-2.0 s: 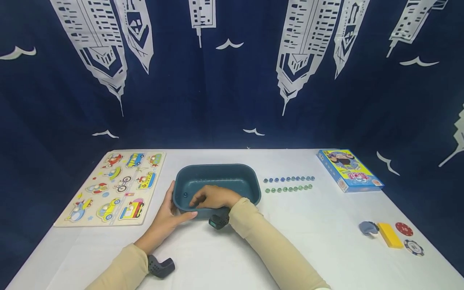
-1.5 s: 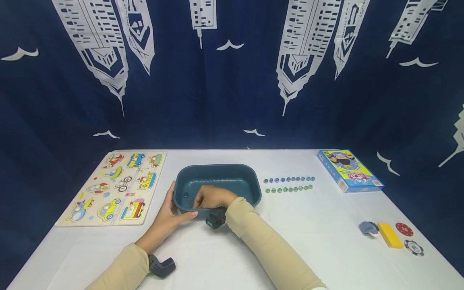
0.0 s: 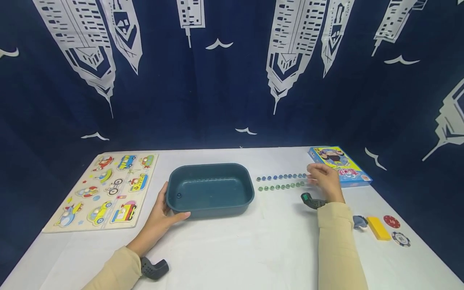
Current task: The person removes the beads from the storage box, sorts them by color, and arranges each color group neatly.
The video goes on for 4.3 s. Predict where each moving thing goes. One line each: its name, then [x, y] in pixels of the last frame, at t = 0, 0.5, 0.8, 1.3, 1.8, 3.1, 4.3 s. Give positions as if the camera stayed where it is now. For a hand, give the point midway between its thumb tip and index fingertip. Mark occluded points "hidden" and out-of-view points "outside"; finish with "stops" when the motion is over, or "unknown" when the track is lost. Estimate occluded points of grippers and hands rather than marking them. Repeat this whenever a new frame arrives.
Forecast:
green glass bead: [309, 168] [308, 181] stops
blue glass bead: [179, 195] [179, 195] [179, 195] [179, 195] [179, 195] hidden [223, 159]
right hand: [314, 167] [315, 180] [313, 183] [305, 160] [254, 161] [184, 196] [228, 161]

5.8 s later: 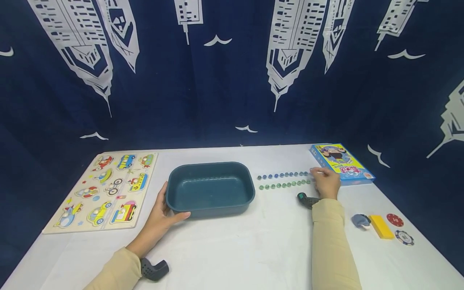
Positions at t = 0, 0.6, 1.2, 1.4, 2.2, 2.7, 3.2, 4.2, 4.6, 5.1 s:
blue glass bead: hidden hidden hidden hidden hidden hidden [236, 182] [317, 162] [319, 171] [316, 173]
right hand: [318, 170] [318, 172] [284, 156] [264, 166] [239, 203] [242, 203] [242, 181] [322, 160] [326, 171] [324, 173]

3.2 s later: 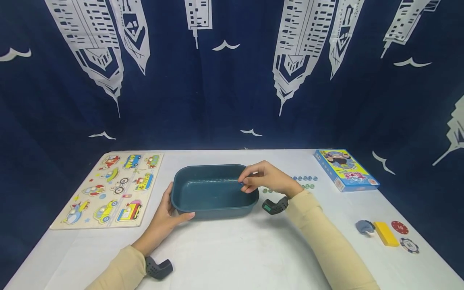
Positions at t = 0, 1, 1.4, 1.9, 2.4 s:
blue glass bead: [241, 184] [322, 166] [324, 175] [321, 178] [320, 178]
right hand: [247, 183] [326, 165] [330, 176] stops

